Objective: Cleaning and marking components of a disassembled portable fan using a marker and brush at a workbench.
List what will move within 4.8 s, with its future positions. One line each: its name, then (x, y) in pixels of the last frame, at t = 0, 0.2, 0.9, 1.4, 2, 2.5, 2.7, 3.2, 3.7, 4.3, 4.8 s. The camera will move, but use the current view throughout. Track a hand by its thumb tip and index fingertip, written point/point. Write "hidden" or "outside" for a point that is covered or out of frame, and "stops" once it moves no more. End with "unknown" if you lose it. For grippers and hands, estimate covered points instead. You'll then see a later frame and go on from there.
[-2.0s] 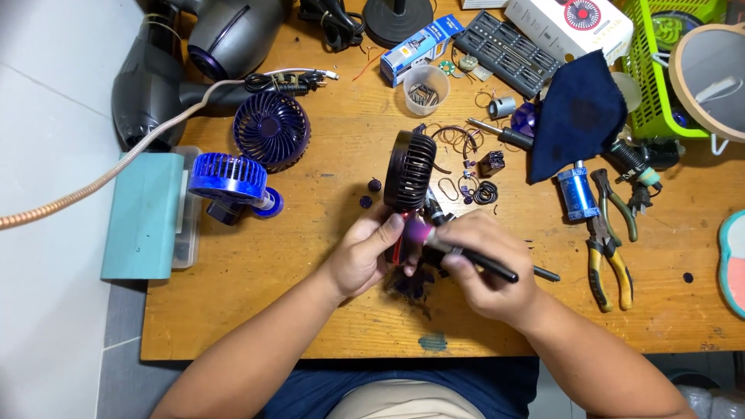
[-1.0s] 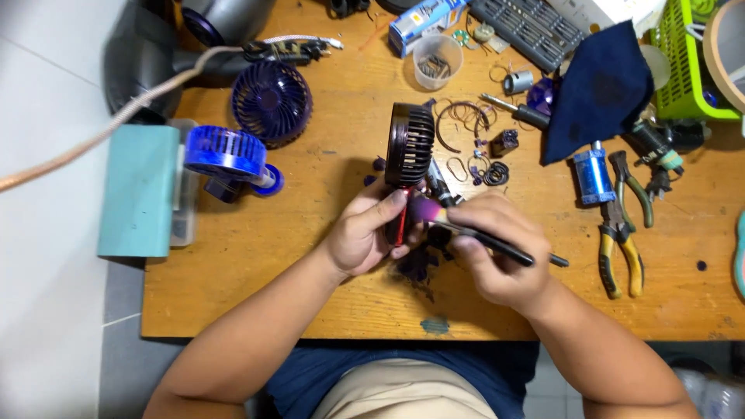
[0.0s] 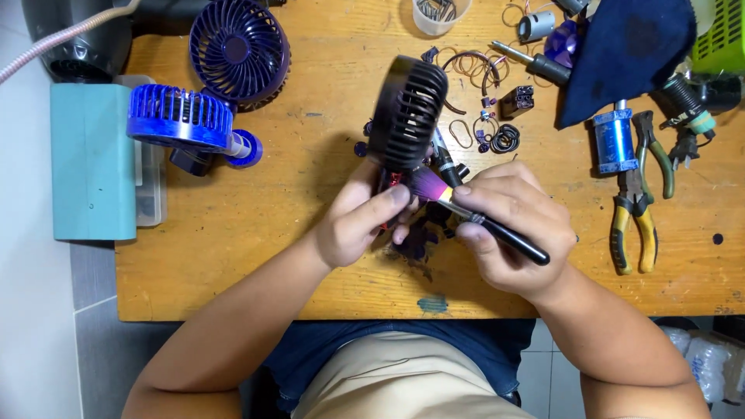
black handheld fan with red trim: (403, 140) (421, 142) (407, 124) (394, 120) (372, 123) (388, 125) (394, 128) (410, 144) (414, 146) (413, 148) (404, 139)
black brush with purple bristles: (480, 219) (472, 225) (450, 233) (453, 242) (444, 256) (445, 254) (444, 250) (498, 210) (496, 217) (497, 220) (476, 220)
left hand: (404, 192)/(421, 156) (411, 209)/(428, 163) (399, 193)/(416, 147) (411, 174)/(415, 159) (369, 159)/(410, 140) (384, 152)/(420, 145) (388, 153)/(426, 155) (414, 177)/(427, 196) (407, 169)/(439, 177) (409, 166)/(436, 185) (397, 159)/(426, 185)
right hand: (462, 231)/(452, 200) (452, 232)/(444, 202) (429, 239)/(419, 218) (430, 250)/(418, 224) (419, 259)/(412, 232) (421, 256)/(416, 231) (428, 255)/(421, 228) (472, 219)/(460, 199) (490, 228)/(469, 199) (492, 232)/(467, 199) (462, 234)/(447, 207)

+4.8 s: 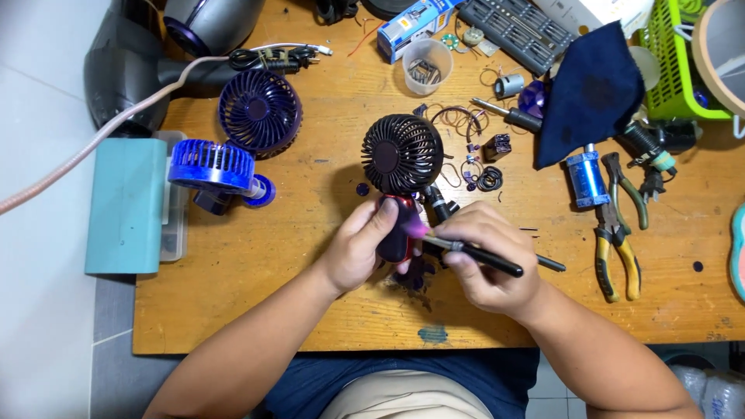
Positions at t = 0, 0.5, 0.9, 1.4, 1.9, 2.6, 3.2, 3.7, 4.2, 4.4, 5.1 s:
black brush with purple bristles: (463, 248) (464, 251) (461, 255) (466, 248) (464, 260) (475, 262) (457, 255) (456, 274) (443, 263) (460, 268) (448, 281)
left hand: (394, 197)/(420, 220) (384, 189)/(406, 216) (388, 190)/(412, 217) (387, 196)/(414, 216) (391, 198)/(414, 227) (404, 212)/(415, 208) (398, 207)/(412, 206) (391, 204)/(409, 200) (390, 202)/(410, 202) (389, 204)/(407, 203) (389, 202)/(402, 206)
right hand: (451, 260)/(438, 238) (451, 264)/(438, 237) (451, 263)/(437, 242) (448, 265)/(435, 242) (449, 270)/(437, 248) (461, 274)/(447, 250) (440, 270)/(427, 251) (440, 285)/(425, 262) (428, 280)/(416, 258) (445, 285)/(430, 263) (432, 292)/(416, 269)

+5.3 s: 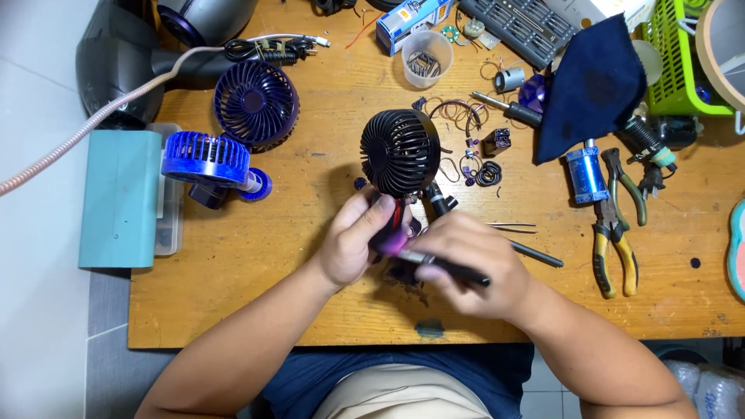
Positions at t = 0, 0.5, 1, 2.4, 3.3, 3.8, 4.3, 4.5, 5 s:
black handheld fan with red trim: (397, 178) (396, 179) (402, 178) (399, 171) (381, 174) (399, 172) (408, 167) (405, 168) (395, 165)
black brush with purple bristles: (434, 261) (446, 269) (455, 248) (428, 268) (442, 254) (466, 234) (451, 243) (457, 235) (472, 248)
left hand: (389, 197)/(403, 199) (391, 201)/(404, 202) (393, 193)/(403, 203) (383, 189)/(422, 196) (404, 197)/(408, 216) (383, 199)/(422, 207) (388, 199)/(422, 194) (394, 206)/(416, 182) (401, 207)/(410, 175)
right hand: (423, 277)/(410, 254) (433, 278)/(419, 258) (434, 266)/(423, 243) (419, 271)/(409, 254) (432, 266)/(418, 245) (446, 244)/(435, 225) (437, 246)/(428, 228) (439, 247)/(430, 225) (450, 256)/(440, 233)

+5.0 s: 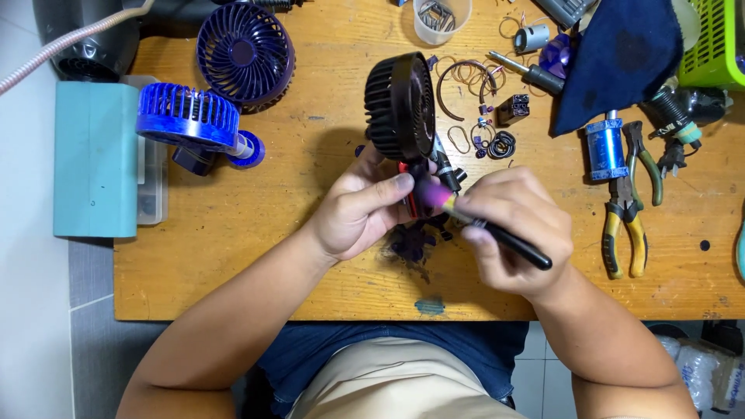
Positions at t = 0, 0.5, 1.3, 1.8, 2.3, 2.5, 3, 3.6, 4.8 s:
black handheld fan with red trim: (403, 132) (411, 124) (422, 140) (399, 133) (354, 110) (364, 117) (367, 124) (349, 137) (417, 162)
black brush with purple bristles: (485, 226) (475, 234) (500, 215) (461, 231) (491, 143) (475, 145) (498, 142) (466, 196) (553, 136)
gray marker with black caps: (441, 161) (441, 161) (441, 161) (441, 161) (434, 146) (432, 145) (451, 146) (414, 173) (456, 204)
left hand: (408, 179)/(418, 144) (395, 165)/(422, 148) (418, 187)/(435, 159) (405, 185)/(412, 148) (366, 149)/(388, 129) (394, 157)/(400, 144) (394, 158)/(397, 147) (409, 174)/(394, 153) (427, 227)/(445, 196)
right hand: (461, 234)/(450, 209) (462, 238)/(448, 224) (473, 227)/(460, 205) (448, 234)/(437, 220) (454, 189)/(459, 158) (438, 196)/(450, 165) (454, 174)/(462, 154) (415, 208)/(425, 201) (530, 132)/(542, 124)

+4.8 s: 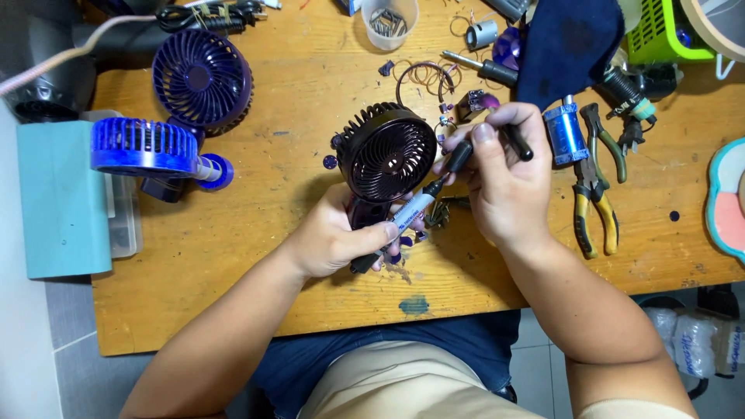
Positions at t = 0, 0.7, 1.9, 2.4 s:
black handheld fan with red trim: (382, 166) (375, 154) (390, 187) (378, 165)
black brush with purple bristles: (508, 128) (461, 148) (464, 164) (499, 144)
gray marker with black caps: (417, 205) (407, 189) (420, 198) (437, 163)
left hand: (398, 229)/(413, 197) (407, 208)/(406, 191) (404, 218)/(406, 200) (392, 199)/(397, 180)
right hand: (485, 127)/(496, 118) (410, 195)/(442, 122) (419, 199)/(453, 142) (445, 165)/(486, 123)

